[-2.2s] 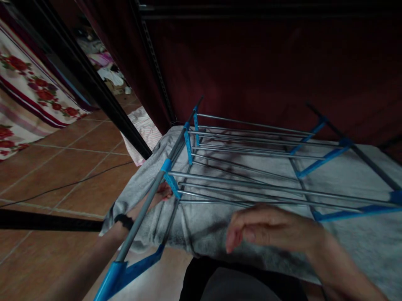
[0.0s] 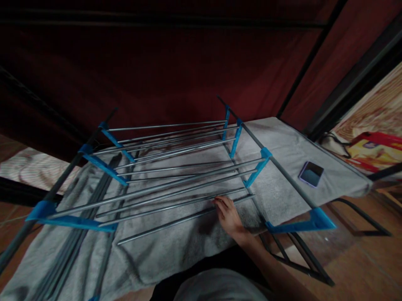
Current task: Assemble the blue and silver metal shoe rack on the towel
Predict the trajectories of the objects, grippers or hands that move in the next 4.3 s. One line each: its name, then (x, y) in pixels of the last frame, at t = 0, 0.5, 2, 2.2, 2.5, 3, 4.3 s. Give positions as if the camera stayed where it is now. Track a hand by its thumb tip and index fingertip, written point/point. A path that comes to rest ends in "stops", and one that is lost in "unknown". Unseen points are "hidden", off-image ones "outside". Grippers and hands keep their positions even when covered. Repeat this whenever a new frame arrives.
silver metal rod: (182, 168) (182, 168) hidden (176, 171) (174, 173) (174, 169) (180, 167)
right hand: (218, 207)/(210, 204) (225, 212)/(218, 210) (263, 148)/(261, 145) (241, 155)/(241, 152) unknown

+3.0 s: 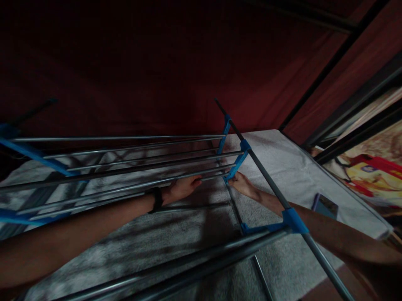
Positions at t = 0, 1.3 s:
blue and silver shoe rack: (151, 196) (158, 206)

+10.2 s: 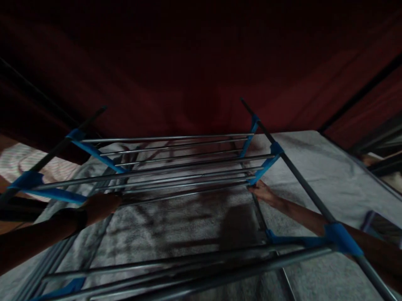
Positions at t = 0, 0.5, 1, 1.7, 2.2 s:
blue and silver shoe rack: (179, 201) (179, 205) (161, 228) (178, 200) (179, 199)
left hand: (112, 205)/(116, 208) (108, 213)/(108, 215) (173, 151)/(172, 154) (217, 135)/(214, 138) (217, 132)/(214, 136)
right hand: (247, 189)/(246, 184) (251, 191)/(249, 188) (270, 133)/(269, 129) (249, 119)/(251, 125) (249, 120)/(251, 126)

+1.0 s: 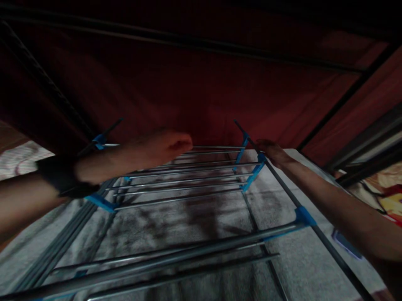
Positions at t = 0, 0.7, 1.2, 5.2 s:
blue and silver shoe rack: (179, 209) (185, 197) (186, 197) (186, 193)
silver metal rod: (179, 189) (179, 189) (179, 189) (192, 191)
left hand: (191, 153)/(187, 157) (217, 147)/(214, 149) (216, 145)/(214, 148) unknown
right hand: (257, 147)/(256, 144) (241, 136)/(243, 141) (241, 137)/(243, 141) (111, 203)/(113, 201)

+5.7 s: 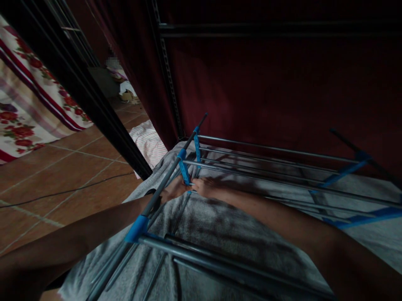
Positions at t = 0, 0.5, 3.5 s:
right hand: (192, 188)/(191, 185) (199, 187)/(194, 185) (186, 178)/(189, 176)

